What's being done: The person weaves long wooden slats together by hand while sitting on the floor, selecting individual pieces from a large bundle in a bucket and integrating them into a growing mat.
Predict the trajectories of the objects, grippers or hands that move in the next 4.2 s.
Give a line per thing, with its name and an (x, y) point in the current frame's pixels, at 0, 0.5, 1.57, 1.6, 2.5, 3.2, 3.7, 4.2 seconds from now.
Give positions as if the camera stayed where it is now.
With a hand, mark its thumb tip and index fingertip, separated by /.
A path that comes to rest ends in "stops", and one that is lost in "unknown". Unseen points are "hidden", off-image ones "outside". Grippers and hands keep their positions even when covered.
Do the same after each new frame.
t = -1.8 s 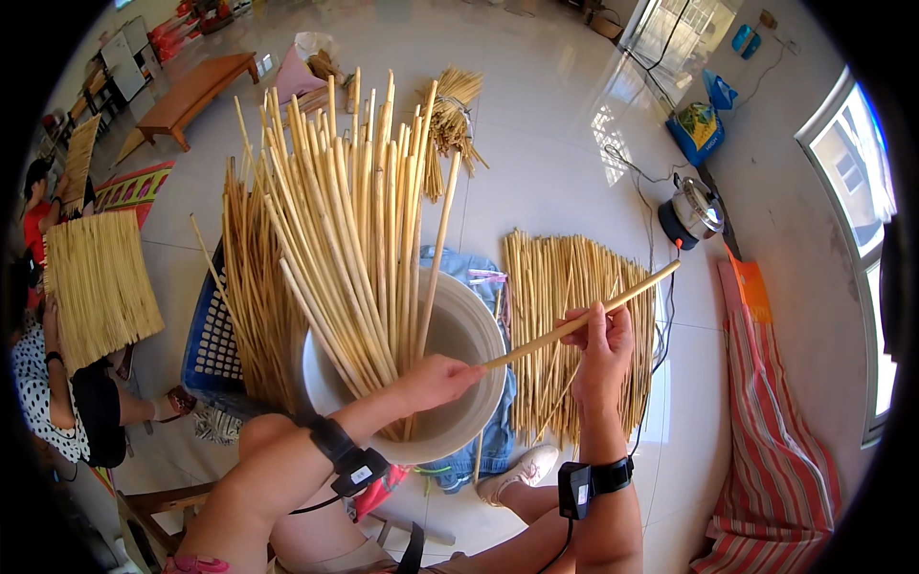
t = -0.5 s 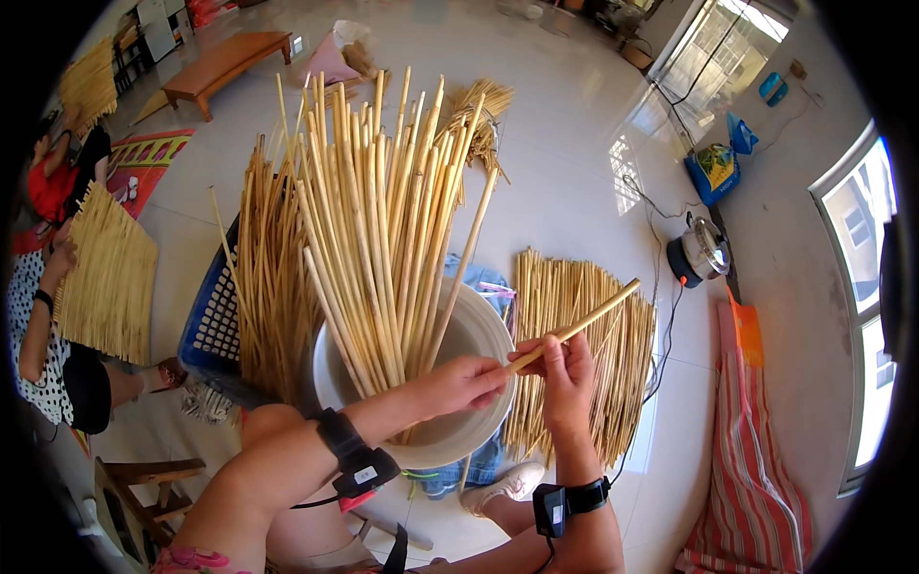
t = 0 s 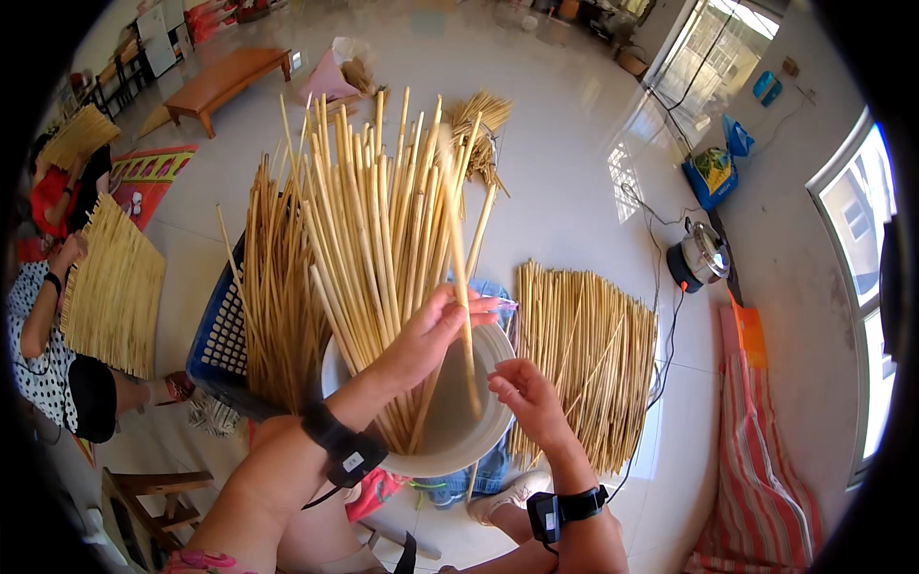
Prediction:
long tan reed stalk: (459, 280) (452, 297) (546, 370) (541, 369) (602, 372) (590, 366) (584, 359) (581, 363)
left hand: (459, 303)/(477, 296) (437, 289)/(448, 285) (437, 378)/(438, 382) (439, 379)/(443, 385) (493, 409)/(490, 410) (507, 402)/(521, 394) (495, 397)/(495, 402) (490, 404)/(501, 411)
right hand: (497, 381)/(499, 369) (575, 352)/(569, 348) (531, 373)/(537, 371) (527, 374)/(531, 373) (657, 338)/(638, 354) (628, 335)/(613, 354) (607, 337)/(594, 356) (608, 335)/(596, 358)

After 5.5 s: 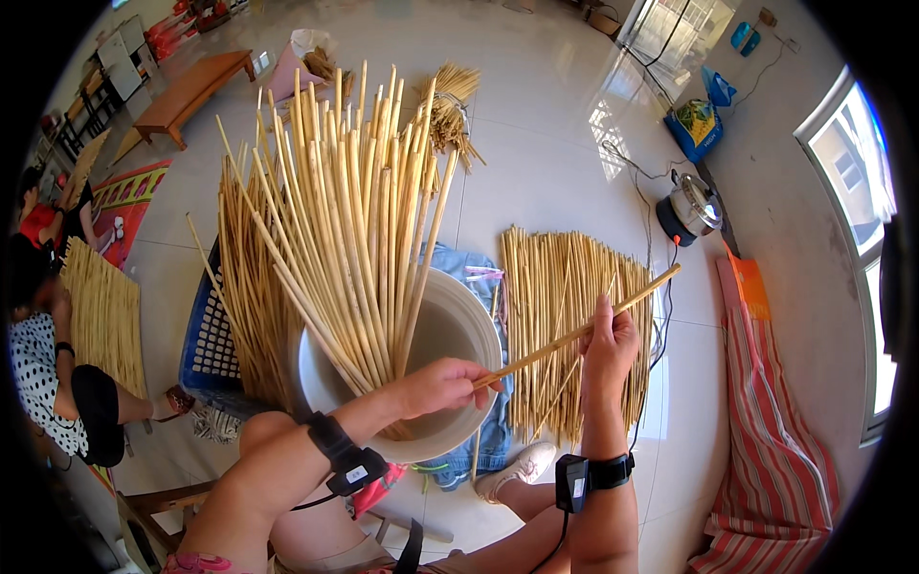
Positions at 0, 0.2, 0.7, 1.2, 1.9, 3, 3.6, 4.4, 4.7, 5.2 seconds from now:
long tan reed stalk: (574, 334) (573, 330) (573, 331) (574, 331) (573, 333) (497, 360) (592, 324) (572, 328) (570, 321) (558, 333)
left hand: (478, 386)/(496, 394) (475, 382)/(487, 393) (473, 382)/(487, 393) (474, 383)/(490, 391) (479, 388)/(493, 395) (433, 375)/(426, 360) (467, 387)/(474, 391) (464, 387)/(481, 384) (463, 372)/(461, 385) (458, 389)/(475, 389)
right hand: (605, 297)/(593, 324) (598, 297)/(587, 324) (598, 297)/(587, 325) (598, 297)/(588, 325) (603, 296)/(592, 323) (481, 356)/(486, 351) (617, 298)/(603, 315) (601, 294)/(590, 313) (579, 298)/(568, 320) (593, 294)/(583, 314)

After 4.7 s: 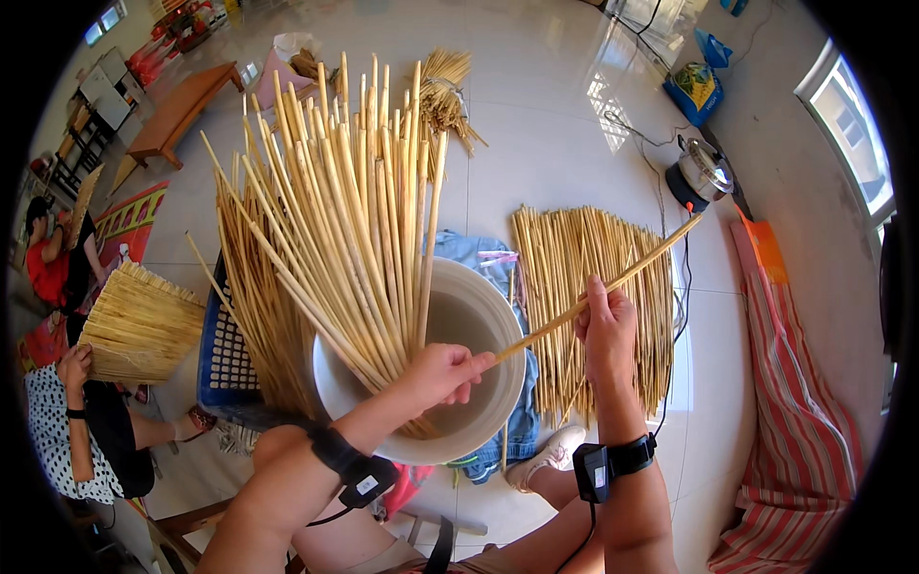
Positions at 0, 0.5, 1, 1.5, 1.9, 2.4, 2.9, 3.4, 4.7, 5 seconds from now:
long tan reed stalk: (592, 301) (580, 316) (591, 305) (593, 303) (595, 300) (587, 302) (588, 299) (590, 295) (611, 293) (614, 307)
left hand: (485, 365)/(484, 378) (480, 384)/(498, 382) (478, 371)/(491, 372) (475, 372)/(489, 372) (480, 370)/(498, 373) (481, 379)/(505, 382) (482, 371)/(489, 386) (479, 370)/(483, 383) (479, 367)/(489, 362) (482, 379)/(496, 375)
right hand: (600, 276)/(590, 301) (614, 271)/(605, 293) (612, 271)/(600, 296) (610, 272)/(599, 298) (605, 275)/(594, 300) (597, 277)/(585, 301) (588, 280)/(577, 304) (582, 281)/(572, 306) (608, 282)/(597, 298) (642, 274)/(625, 295)

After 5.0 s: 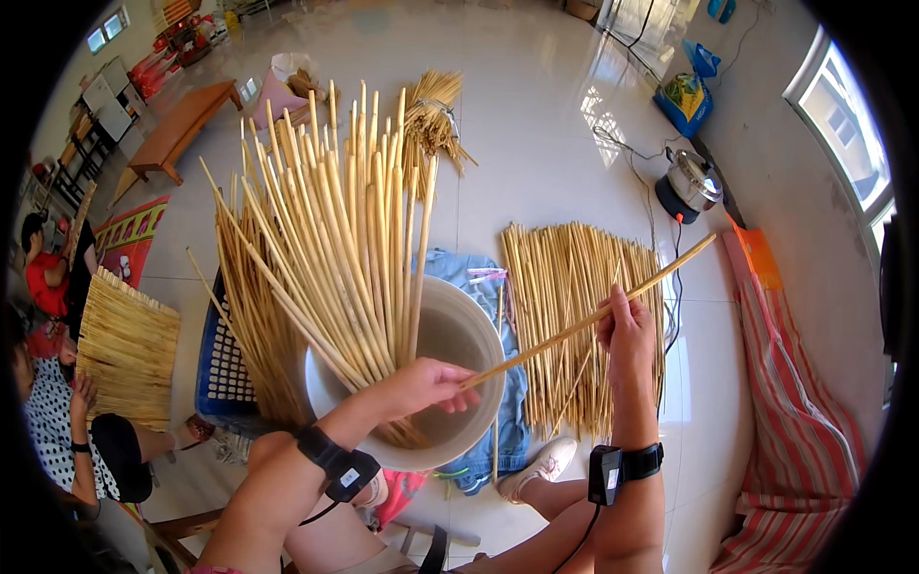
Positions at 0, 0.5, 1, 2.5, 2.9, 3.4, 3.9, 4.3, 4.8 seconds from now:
long tan reed stalk: (592, 319) (586, 313) (564, 305) (543, 309) (557, 316) (539, 316) (537, 316) (539, 317) (525, 317)
left hand: (465, 390)/(479, 387) (459, 384)/(471, 379) (479, 369)/(487, 384) (463, 367)/(474, 377) (470, 372)/(492, 374) (474, 369)/(492, 375) (478, 364)/(486, 383) (477, 370)/(495, 382) (484, 357)/(499, 372)
right hand: (619, 286)/(603, 307) (607, 284)/(592, 305) (546, 301)/(535, 322) (499, 321)/(500, 338) (547, 303)/(536, 325) (504, 319)/(502, 341) (483, 335)/(488, 353) (499, 324)/(497, 347) (504, 330)/(490, 337)

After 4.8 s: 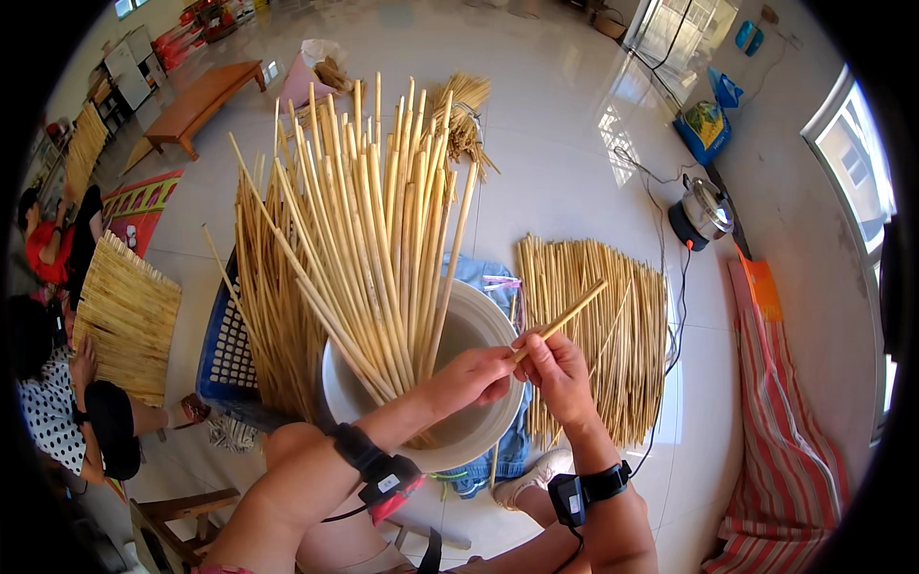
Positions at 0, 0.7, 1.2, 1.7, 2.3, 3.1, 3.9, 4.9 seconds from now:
long tan reed stalk: (551, 329) (576, 335) (546, 349) (568, 326) (625, 344) (629, 336) (604, 318) (550, 267)
left hand: (508, 364)/(520, 379) (464, 357)/(438, 334) (426, 370)/(426, 375) (505, 363)/(498, 385) (496, 389)/(485, 388) (490, 360)/(495, 341) (482, 349)/(487, 347) (459, 337)/(455, 338)
right hand: (531, 339)/(516, 346) (590, 319)/(581, 322) (536, 354)/(538, 349) (559, 328)/(551, 330) (690, 312)/(668, 320) (712, 319)/(692, 321) (483, 422)/(486, 408) (470, 391)/(475, 386)

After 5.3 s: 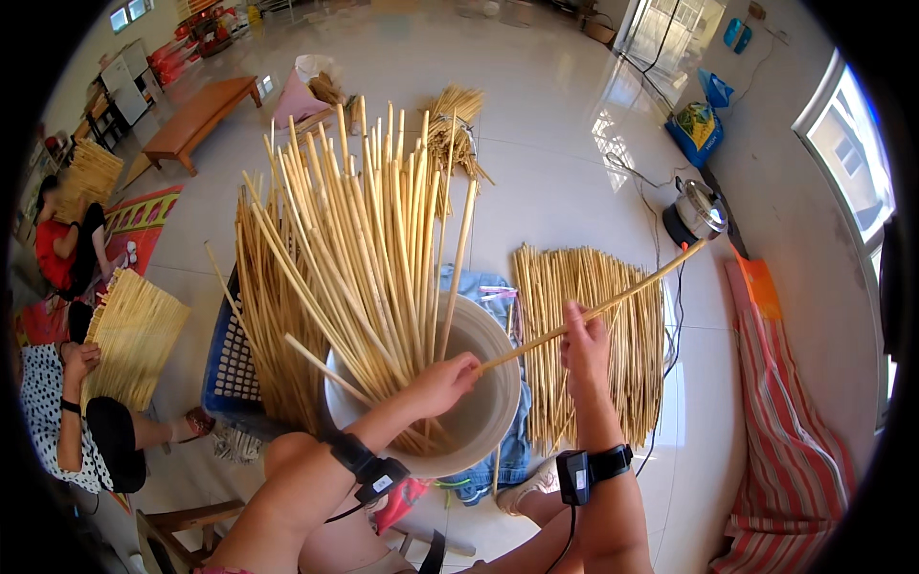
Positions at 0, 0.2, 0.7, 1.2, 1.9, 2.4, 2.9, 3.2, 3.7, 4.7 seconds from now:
long tan reed stalk: (589, 314) (605, 329) (559, 364) (574, 336) (566, 321) (508, 351) (608, 324) (635, 327) (375, 161) hidden
left hand: (475, 377)/(475, 371) (470, 381)/(475, 365) (456, 381)/(448, 376) (492, 371)/(496, 370) (503, 376)/(497, 387) (497, 356)/(513, 337) (504, 392)/(493, 389) (481, 386)/(478, 366) (394, 278)/(392, 288) (249, 354)/(248, 352)
right hand: (569, 305)/(565, 310) (611, 310)/(605, 318) (531, 369)/(537, 365) (539, 356)/(532, 352) (532, 346)/(526, 346) (491, 379)/(488, 373) (605, 320)/(591, 327) (655, 315)/(640, 318) (629, 317)/(610, 305) (537, 335)/(526, 346)

